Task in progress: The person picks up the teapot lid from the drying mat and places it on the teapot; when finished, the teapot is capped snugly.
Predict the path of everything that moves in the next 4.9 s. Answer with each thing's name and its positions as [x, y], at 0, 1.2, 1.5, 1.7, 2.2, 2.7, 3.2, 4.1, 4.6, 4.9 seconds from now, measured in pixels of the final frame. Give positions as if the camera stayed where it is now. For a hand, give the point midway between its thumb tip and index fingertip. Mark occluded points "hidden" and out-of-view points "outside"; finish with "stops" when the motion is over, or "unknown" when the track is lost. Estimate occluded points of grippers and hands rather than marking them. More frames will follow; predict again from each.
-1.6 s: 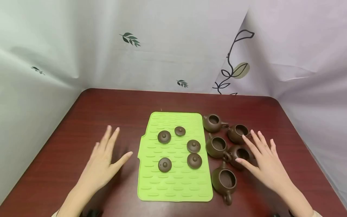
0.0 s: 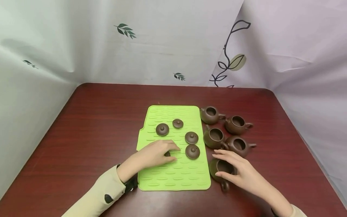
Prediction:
brown clay teapot lid: [192, 151] [199, 152] [217, 160] [222, 158] [227, 168] [229, 170] [228, 168] stops
left hand: [175, 157] [199, 153] [216, 159] [221, 159] [223, 173] [228, 171] [231, 169] [195, 139] [191, 137] [192, 138]
right hand: [213, 167] [217, 166] [220, 164] [221, 163] [220, 164] [222, 165] [223, 163] [221, 135] [210, 136] [210, 137]

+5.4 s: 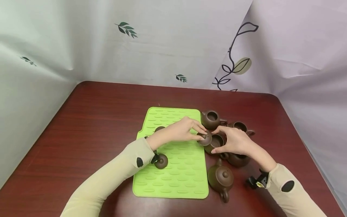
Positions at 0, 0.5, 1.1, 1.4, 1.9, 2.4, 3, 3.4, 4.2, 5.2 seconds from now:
brown clay teapot lid: [204, 138] [213, 138] [218, 141] stops
brown clay teapot lid: [161, 161] [161, 161] [161, 161] [161, 161] [161, 161] [161, 161] [161, 162] [172, 153] [227, 142] [241, 155]
left hand: [204, 138] [213, 137] [218, 141] [218, 141] [189, 140] [163, 157] [160, 165] [173, 156] [229, 144] [245, 156]
right hand: [210, 145] [211, 141] [211, 144] [211, 144] [210, 144] [218, 144] [239, 155] stops

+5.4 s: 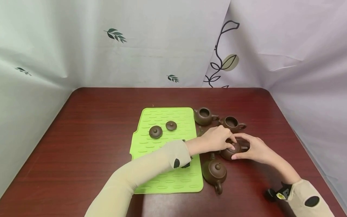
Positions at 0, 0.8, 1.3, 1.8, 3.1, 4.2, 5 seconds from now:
brown clay teapot lid: [156, 132] [156, 132] [156, 132] [156, 132] [161, 126] [211, 115] [226, 122]
left hand: [236, 148] [215, 143] [182, 131] [156, 124] [159, 126] [212, 114] [230, 121]
right hand: [231, 147] [232, 122] [226, 124] [226, 125] stops

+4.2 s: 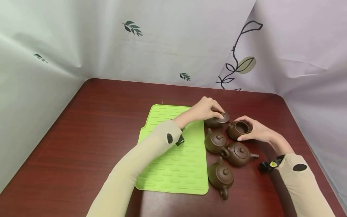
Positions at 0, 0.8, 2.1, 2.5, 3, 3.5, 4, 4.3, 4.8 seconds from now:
brown clay teapot lid: [222, 118] [237, 127] [241, 128] stops
small brown clay teapot lid: [180, 125] [180, 125] [180, 125] [180, 125] [180, 125] [179, 125] [183, 120] [192, 114] [207, 109]
left hand: [223, 117] [241, 126] [229, 121] [213, 117] [187, 117] [180, 125] [184, 120] [193, 114] [207, 108]
right hand: [236, 132] [236, 132] [234, 126] [223, 116] [214, 114] stops

